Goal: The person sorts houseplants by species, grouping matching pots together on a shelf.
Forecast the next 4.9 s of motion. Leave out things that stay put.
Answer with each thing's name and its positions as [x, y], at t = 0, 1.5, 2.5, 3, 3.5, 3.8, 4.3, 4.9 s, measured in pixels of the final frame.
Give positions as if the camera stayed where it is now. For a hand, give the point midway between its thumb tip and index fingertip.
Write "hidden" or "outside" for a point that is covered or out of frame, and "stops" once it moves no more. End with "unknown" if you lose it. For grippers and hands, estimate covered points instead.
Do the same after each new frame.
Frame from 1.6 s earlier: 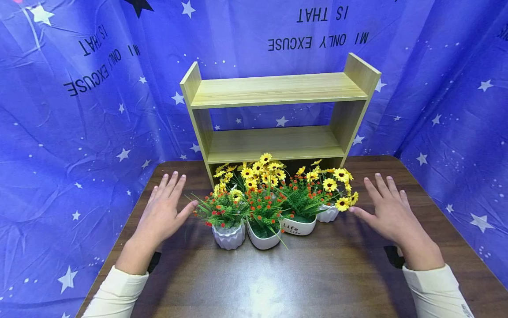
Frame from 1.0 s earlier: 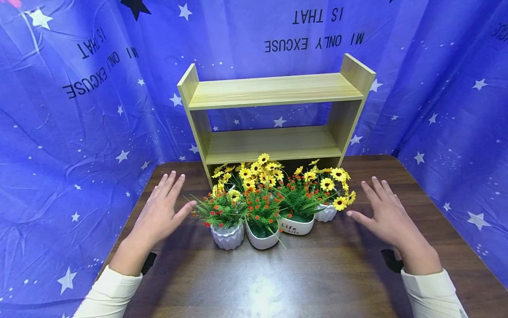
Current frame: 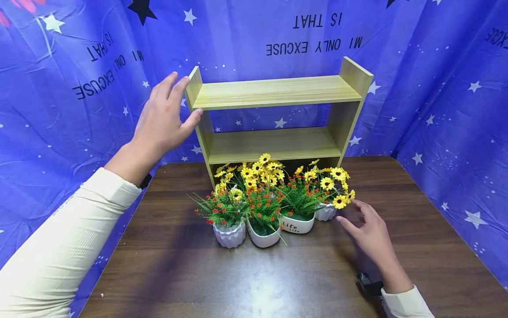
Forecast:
white oval Life pot with red flowers: [298, 214] [298, 214] [298, 215] [299, 214] [301, 211] [303, 208] [312, 181] [307, 156]
right hand: [347, 210] [307, 220] [304, 219] [308, 217] [311, 215] [313, 211] [322, 188] [318, 156]

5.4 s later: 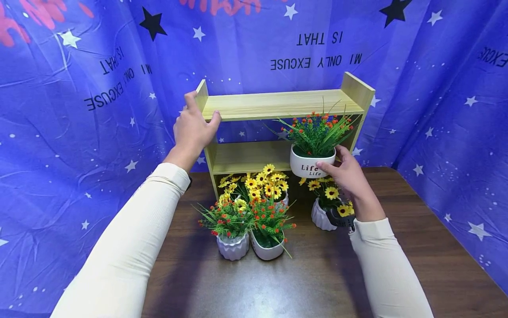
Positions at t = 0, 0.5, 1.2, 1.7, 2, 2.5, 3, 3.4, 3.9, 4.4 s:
white oval Life pot with red flowers: [313, 154] [310, 148] [312, 143] stops
right hand: [324, 153] [321, 147] [322, 142] [331, 146] [324, 164] [301, 201] [314, 216] [329, 223] [335, 223] [336, 213]

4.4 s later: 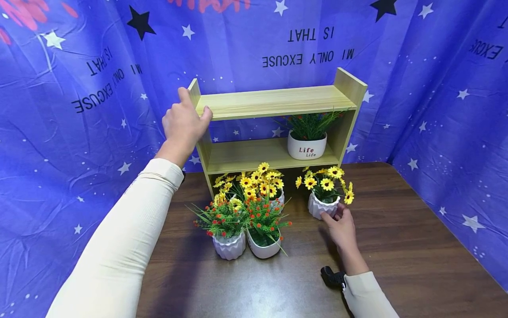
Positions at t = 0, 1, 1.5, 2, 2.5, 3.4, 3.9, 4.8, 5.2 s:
white ribbed pot with yellow flowers: [325, 196] [322, 192] [321, 192] [319, 192] [319, 194] [319, 189] [323, 177] [332, 117] [333, 93]
right hand: [331, 210] [325, 199] [326, 198] [326, 200] [324, 201] [326, 197] [330, 184] [337, 125] [339, 103]

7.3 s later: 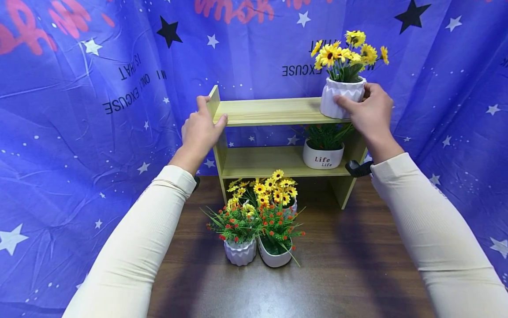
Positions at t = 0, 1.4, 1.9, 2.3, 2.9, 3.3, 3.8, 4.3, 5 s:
white oval Life pot with red flowers: [275, 243] [275, 243] [275, 243] [275, 243] [275, 243] [275, 243] [275, 243] [277, 242] [281, 234]
right hand: [347, 91] [339, 160] [317, 206] [308, 225] [308, 233] [293, 245] [284, 250] [280, 249] [288, 239]

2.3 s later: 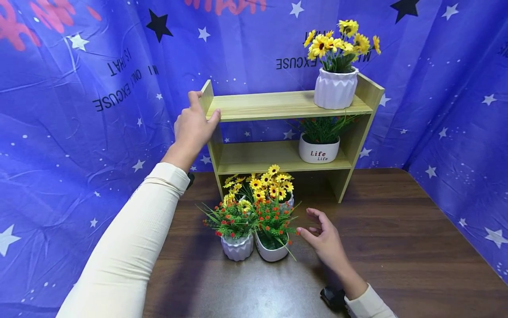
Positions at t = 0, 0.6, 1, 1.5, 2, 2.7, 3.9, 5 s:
white oval Life pot with red flowers: [272, 237] [272, 237] [272, 237] [272, 237] [273, 237] [276, 229] [285, 189] [277, 153]
right hand: [303, 220] [304, 228] [289, 240] [280, 245] [276, 244] [284, 234] [298, 196] [287, 153]

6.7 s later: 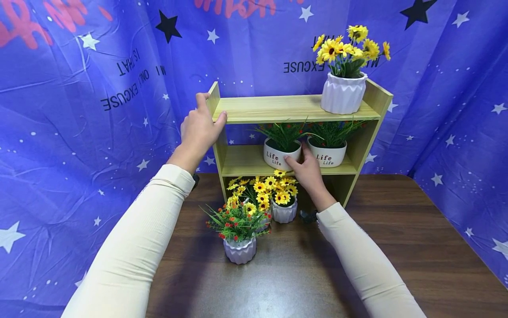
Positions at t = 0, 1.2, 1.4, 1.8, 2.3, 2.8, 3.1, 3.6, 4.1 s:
right hand: [294, 147] [295, 147] [299, 151] [309, 175] [299, 199] [291, 205] stops

